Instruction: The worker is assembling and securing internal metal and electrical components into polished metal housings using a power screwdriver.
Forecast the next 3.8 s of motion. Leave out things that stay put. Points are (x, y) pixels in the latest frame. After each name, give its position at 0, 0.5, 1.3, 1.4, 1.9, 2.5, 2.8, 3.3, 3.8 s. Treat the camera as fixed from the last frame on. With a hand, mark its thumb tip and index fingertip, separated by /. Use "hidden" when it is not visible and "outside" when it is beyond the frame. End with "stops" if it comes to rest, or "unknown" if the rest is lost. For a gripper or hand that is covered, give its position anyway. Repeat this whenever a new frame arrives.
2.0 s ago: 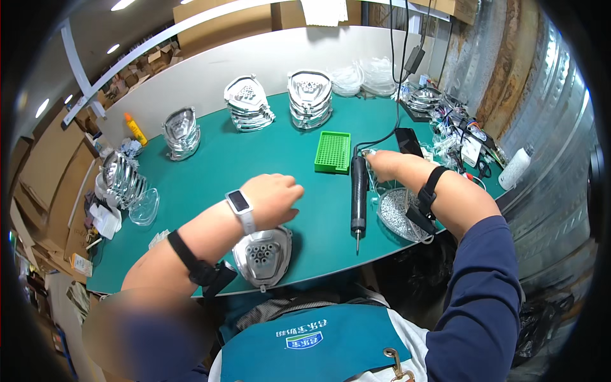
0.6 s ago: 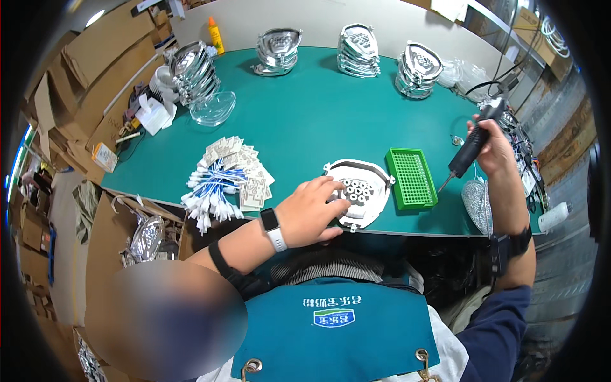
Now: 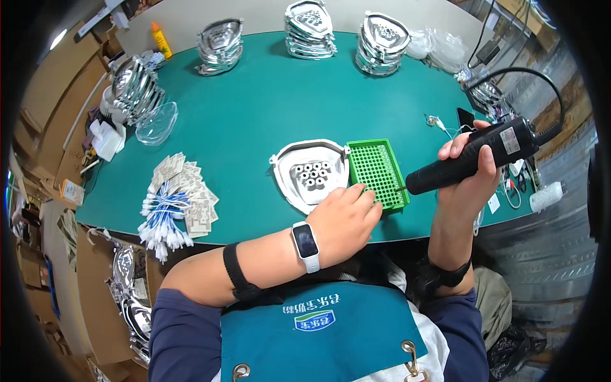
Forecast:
black power screwdriver: (473, 159) (484, 182) (471, 187) (474, 192) (470, 194) (479, 217) (469, 217) (469, 214) (471, 206)
green perforated screw tray: (376, 174) (373, 188) (372, 185) (372, 185) (371, 184) (356, 195) stops
white circuit board with wire: hidden hidden hidden hidden hidden hidden hidden (190, 179) (181, 189)
left hand: (367, 228)/(377, 205) (360, 233)/(360, 225) (365, 229)/(364, 223) (365, 230)/(364, 224) (365, 228)/(366, 223) (302, 263)/(311, 238) (189, 209)/(204, 187) (188, 193)/(195, 174) (125, 129)/(115, 116)
right hand: (486, 143)/(476, 119) (502, 181)/(478, 139) (482, 195)/(462, 152) (485, 206)/(459, 152) (464, 198)/(462, 153) (526, 245)/(517, 173) (520, 246)/(510, 169) (519, 231)/(501, 161) (532, 229)/(511, 145)

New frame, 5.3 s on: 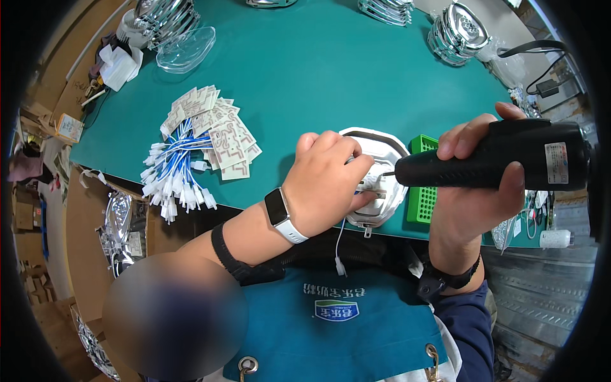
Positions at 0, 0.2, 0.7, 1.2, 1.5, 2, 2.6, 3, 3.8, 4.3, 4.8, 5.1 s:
black power screwdriver: (492, 160) (489, 159) (487, 156) (479, 147) (513, 191) (528, 216) (525, 223) (515, 231) (478, 184) (473, 181) (471, 128) (554, 223)
white circuit board with wire: (374, 178) (374, 177) (374, 179) (373, 181) (372, 178) (361, 182) (360, 184) (373, 184) (381, 186) (382, 187) (379, 187) (381, 182)
left hand: (364, 195)/(371, 165) (364, 195)/(371, 166) (361, 197)/(370, 168) (360, 195)/(368, 170) (366, 195)/(369, 167) (363, 199)/(365, 169) (359, 200)/(365, 173) (367, 201)/(368, 175) (368, 201)/(370, 174) (369, 201)/(372, 176) (368, 199)/(368, 179) (386, 191)/(378, 147)
right hand: (525, 167)/(491, 93) (522, 168)/(487, 95) (523, 168)/(486, 92) (490, 176)/(447, 92) (571, 234)/(559, 136) (551, 226)/(542, 181) (539, 234)/(544, 190) (548, 301)/(572, 192) (489, 218)/(483, 113) (486, 242)/(481, 117) (463, 164)/(423, 80) unknown

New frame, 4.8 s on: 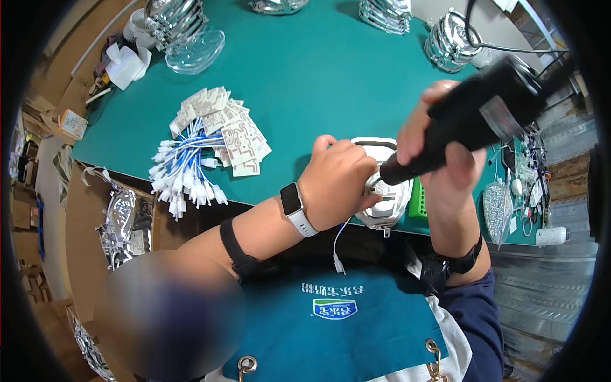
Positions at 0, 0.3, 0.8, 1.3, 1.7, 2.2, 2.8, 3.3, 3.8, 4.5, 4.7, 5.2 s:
black power screwdriver: (463, 121) (550, 211) (484, 209) (476, 202) (474, 204) (466, 199) (468, 197) (468, 198) (469, 197) (470, 199) (470, 205) (468, 176)
polished metal housing: (380, 183) (384, 180) (385, 209) (131, 236) stops
white circuit board with wire: (380, 186) (381, 179) (386, 203) (145, 234) stops
polished metal housing: hidden hidden hidden hidden hidden hidden hidden (265, 22) (272, 12) (311, 71) (376, 157) (374, 164)
left hand: (371, 195)/(371, 176) (389, 186)/(382, 145) (373, 228)/(367, 193) (110, 225)/(106, 221) (241, 64)/(230, 52) (286, 42)/(274, 23) (277, 33)/(268, 16) (292, 41)/(288, 26) (285, 42)/(273, 21) (335, 103)/(330, 92) (366, 216)/(365, 193) outside
right hand: (458, 148)/(422, 83) (589, 221)/(588, 171) (501, 191)/(489, 181) (490, 183)/(475, 172) (487, 187)/(468, 179) (474, 191)/(450, 191) (478, 196)/(452, 193) (478, 194)/(451, 192) (477, 192)/(451, 188) (478, 191)/(452, 186) (477, 186)/(455, 181) (465, 154)/(467, 149)

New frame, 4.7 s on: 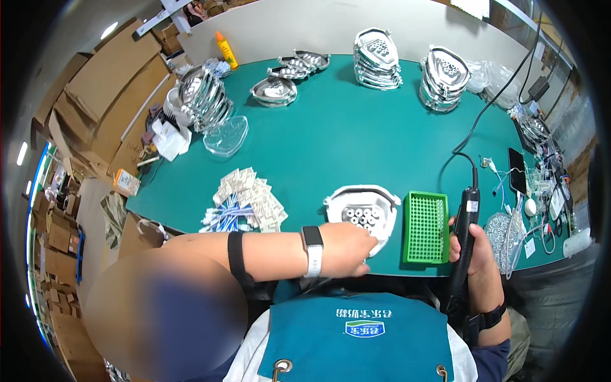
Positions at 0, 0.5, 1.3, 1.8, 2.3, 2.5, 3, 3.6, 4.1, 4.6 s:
black power screwdriver: (463, 244) (463, 215) (453, 214) stops
left hand: (362, 264)/(361, 246) outside (198, 302)/(245, 305) (270, 319)/(273, 315) (264, 308)/(265, 303) (265, 303)/(265, 298) (266, 295)/(265, 290) (238, 277)/(236, 270) (126, 63)/(144, 73) (268, 324)/(279, 324)
right hand: (472, 223)/(452, 222) (463, 193)/(467, 187) (393, 171)/(377, 150) (434, 224)/(416, 202) (445, 223)/(431, 203) (444, 220)/(430, 200) unknown

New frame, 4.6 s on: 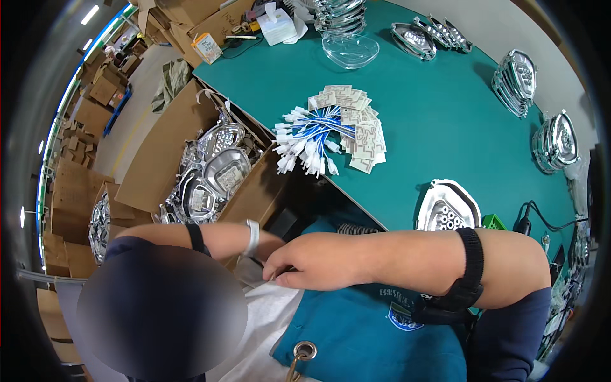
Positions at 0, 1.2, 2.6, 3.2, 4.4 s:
bunch of nested polished metal housings: (444, 33) (444, 33) (439, 27) (443, 34) (437, 131)
left hand: (293, 259)/(301, 264) (202, 269)/(206, 277) (417, 70)/(425, 56) (425, 62)/(429, 60) (386, 130)/(413, 130)
right hand: (284, 281)/(277, 274) (543, 196)/(539, 173) (445, 54)/(448, 34) (449, 57)/(451, 49) (411, 197)/(420, 191)

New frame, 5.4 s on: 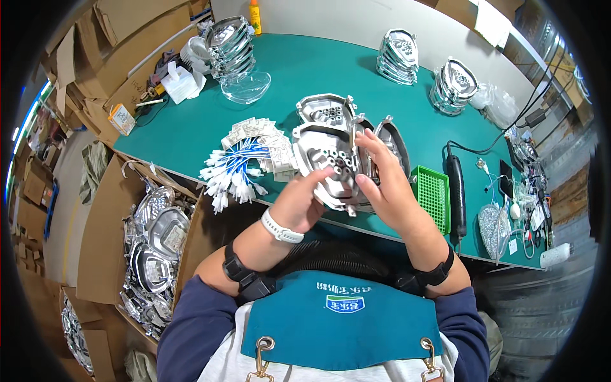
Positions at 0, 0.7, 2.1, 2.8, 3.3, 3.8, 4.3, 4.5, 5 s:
short stack of polished metal housings: (327, 113) (327, 113) (327, 113) (327, 113) (327, 113) (327, 113) (325, 121) (327, 126) (361, 69)
bunch of nested polished metal housings: (346, 164) (362, 167) (361, 177) (398, 154) (386, 172) (378, 175) (383, 175) stops
left hand: (330, 169)/(342, 161) (311, 163)/(323, 165) (318, 152)/(343, 157) (361, 140)/(358, 138) (351, 216)/(351, 173) (344, 223)/(360, 178) (349, 216)/(373, 191) (348, 216)/(372, 192) (355, 224)/(377, 192)
right hand: (357, 178)/(358, 140) (395, 139)/(403, 126) (369, 134)/(373, 129) (423, 150)/(410, 137) (408, 164)/(399, 154) (397, 115)/(398, 113) (335, 111)/(333, 88) (336, 118)/(340, 109) (403, 61)/(399, 52)

